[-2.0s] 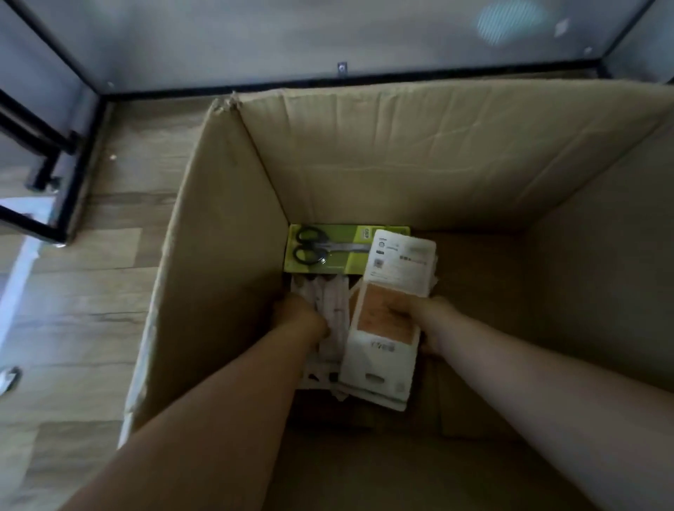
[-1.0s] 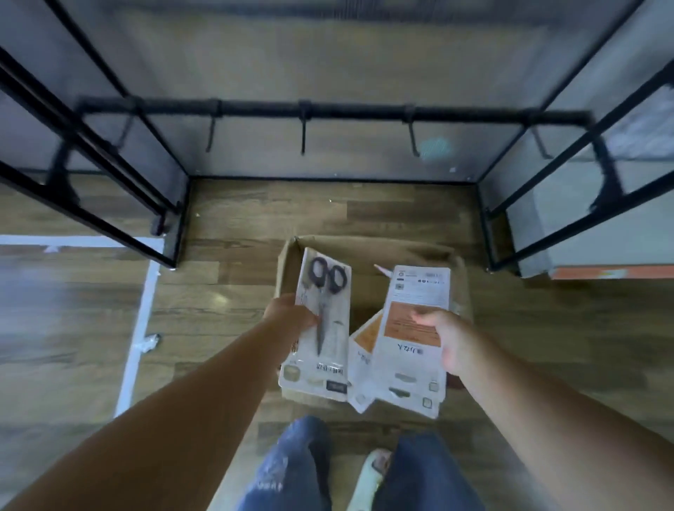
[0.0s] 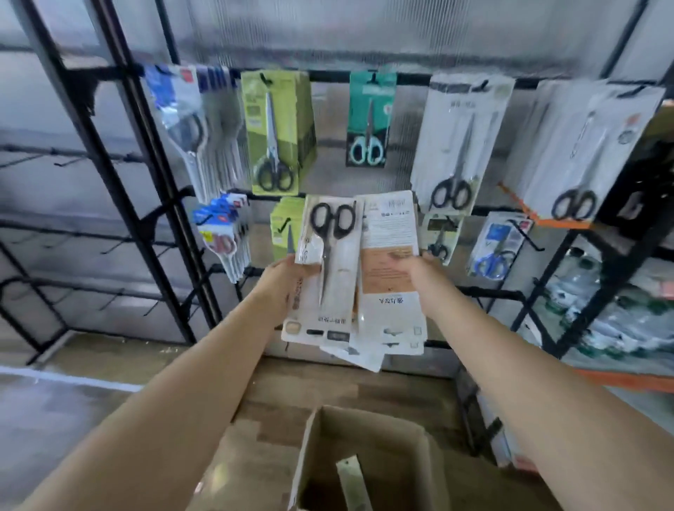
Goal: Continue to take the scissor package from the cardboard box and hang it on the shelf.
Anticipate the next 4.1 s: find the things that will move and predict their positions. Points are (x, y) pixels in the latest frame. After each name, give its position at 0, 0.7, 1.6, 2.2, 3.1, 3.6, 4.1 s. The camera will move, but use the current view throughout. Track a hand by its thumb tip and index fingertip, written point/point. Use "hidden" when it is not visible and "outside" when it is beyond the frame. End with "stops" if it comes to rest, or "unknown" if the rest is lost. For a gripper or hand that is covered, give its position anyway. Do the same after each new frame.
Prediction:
white scissor package with black-handled scissors: (324, 271) (368, 220) (309, 195) (293, 218) (347, 208) (434, 202) (488, 152)
white scissor package with black-handled scissors: (358, 353) hidden hidden hidden (293, 125) (345, 181) (321, 173)
white scissor package with black-handled scissors: hidden hidden hidden hidden (269, 153) (337, 200) (320, 200)
white scissor package with black-handled scissors: (388, 269) (337, 200) (364, 173) (354, 201) (289, 179) (361, 198) (340, 194)
left hand: (322, 273)/(313, 260) (353, 222)/(328, 211) (286, 186)/(278, 188) (276, 183)/(274, 194) (283, 167)/(326, 175) (327, 170)/(338, 185) (304, 172)/(320, 184)
right hand: (377, 252)/(391, 254) (360, 185)/(375, 179) (400, 188)/(374, 189) (358, 226)/(371, 210) (374, 243)/(400, 206) (469, 238)/(469, 224) (500, 194)/(503, 184)

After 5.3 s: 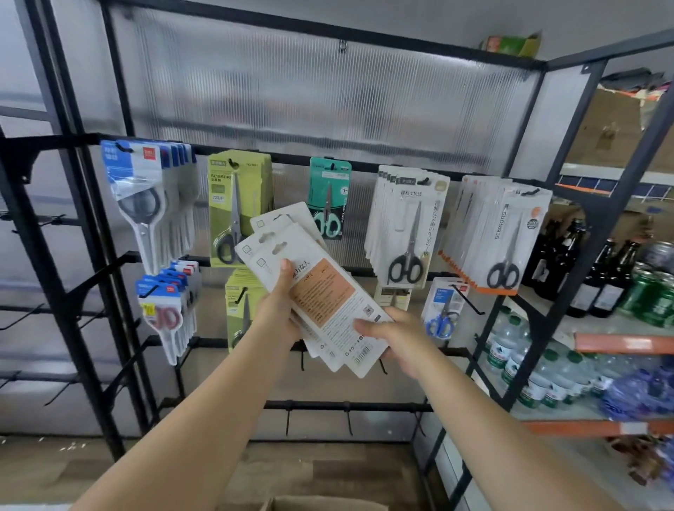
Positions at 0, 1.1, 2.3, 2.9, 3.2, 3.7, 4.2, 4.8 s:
white scissor package with black-handled scissors: (305, 227) (286, 295) (436, 235) (436, 233) (425, 232) (407, 222) stops
white scissor package with black-handled scissors: hidden (292, 286) (360, 272) (355, 278) (350, 279) (371, 259) (426, 235) (427, 240)
white scissor package with black-handled scissors: (320, 295) (292, 281) (316, 260) (312, 262) (308, 263) (319, 273) (314, 268) (310, 272)
left hand: (295, 256)/(305, 271) (278, 260)/(323, 272) (335, 259)/(339, 266) (331, 265)/(334, 270) (327, 266)/(330, 271) (329, 262)/(332, 266) (314, 259)/(314, 262) (309, 262)/(308, 267)
right hand: (351, 326)/(355, 317) (356, 284)/(315, 286) (447, 277)/(461, 253) (452, 260)/(462, 240) (436, 294)/(443, 262) (377, 295)/(380, 293) (438, 259)/(460, 232) (437, 277)/(450, 253)

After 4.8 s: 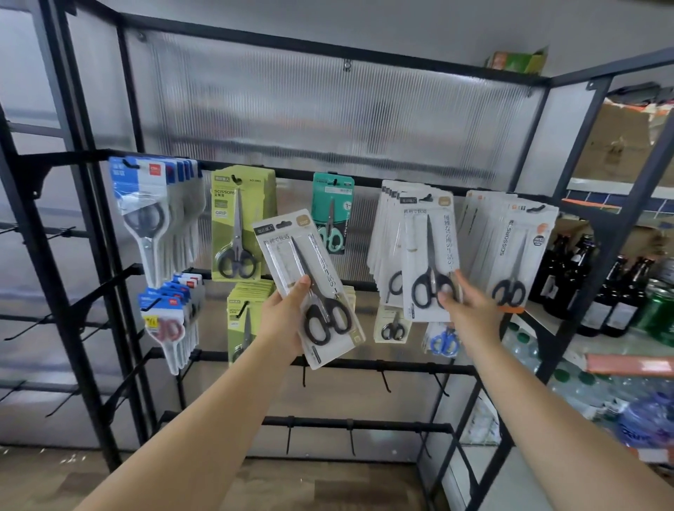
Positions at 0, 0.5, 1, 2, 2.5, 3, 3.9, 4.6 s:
white scissor package with black-handled scissors: (430, 256) (426, 242) hidden hidden hidden hidden hidden hidden
white scissor package with black-handled scissors: (310, 289) (367, 279) (430, 248) (429, 251) (427, 258) (422, 254) (419, 247) (419, 247)
left hand: (309, 278)/(308, 283) (370, 273)/(368, 274) (427, 282)/(410, 256) (420, 273)/(409, 256) (401, 279)/(395, 262) (393, 273)/(388, 258) (310, 281)/(308, 276) (154, 248)/(156, 243)
right hand: (440, 295)/(454, 270) (372, 308)/(384, 274) (437, 263)/(459, 236) (440, 257)/(463, 237) (433, 281)/(457, 253) (439, 289)/(445, 261) (387, 278)/(380, 262) (251, 254)/(245, 237)

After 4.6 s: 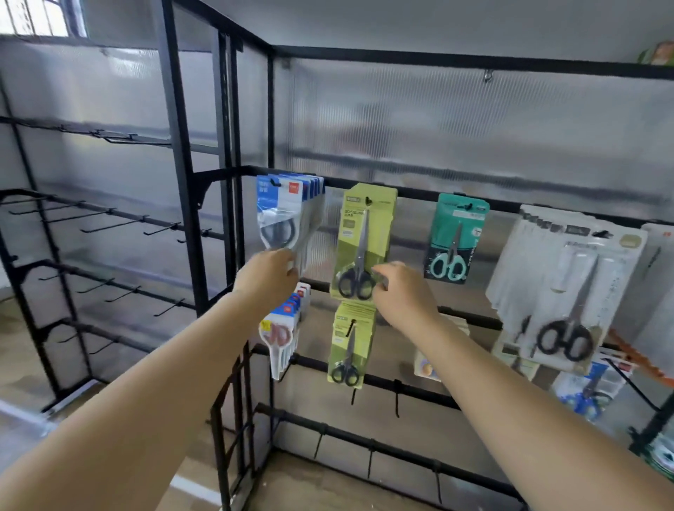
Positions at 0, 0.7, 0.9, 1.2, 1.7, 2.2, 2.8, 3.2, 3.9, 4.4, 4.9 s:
left hand: (290, 264)/(289, 258) (313, 223)/(321, 218) (341, 201)/(337, 196) (341, 205)/(349, 197) (353, 243)/(341, 213) (328, 317)/(334, 316) (477, 370)/(471, 366) (621, 420)/(611, 414) outside (655, 218)/(671, 236) (673, 209)/outside
right hand: (379, 281)/(371, 261) (378, 225)/(390, 207) (391, 200)/(401, 204) (388, 202)/(392, 206) (366, 238)/(387, 223) (385, 326)/(388, 300) (516, 397)/(511, 386) outside outside outside outside

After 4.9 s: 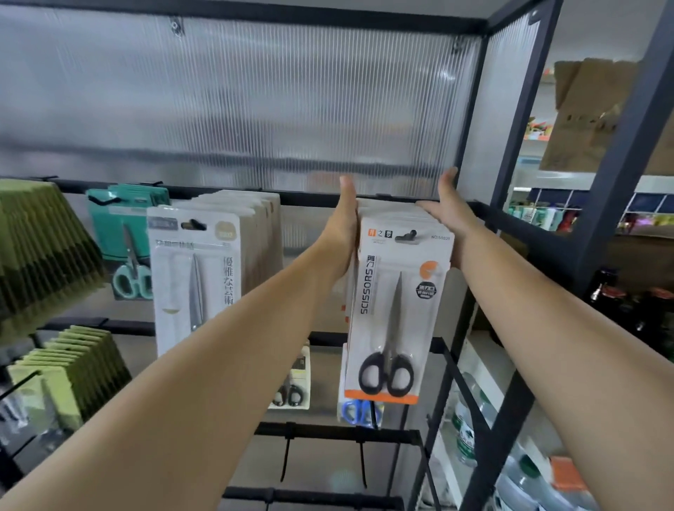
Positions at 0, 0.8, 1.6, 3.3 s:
left hand: (352, 180)/(394, 219) (372, 192)/(383, 203) (157, 170)/(186, 192) (190, 164)/(229, 197)
right hand: (443, 171)/(394, 214) (422, 190)/(415, 196) (273, 235)/(266, 253) (278, 153)/(270, 199)

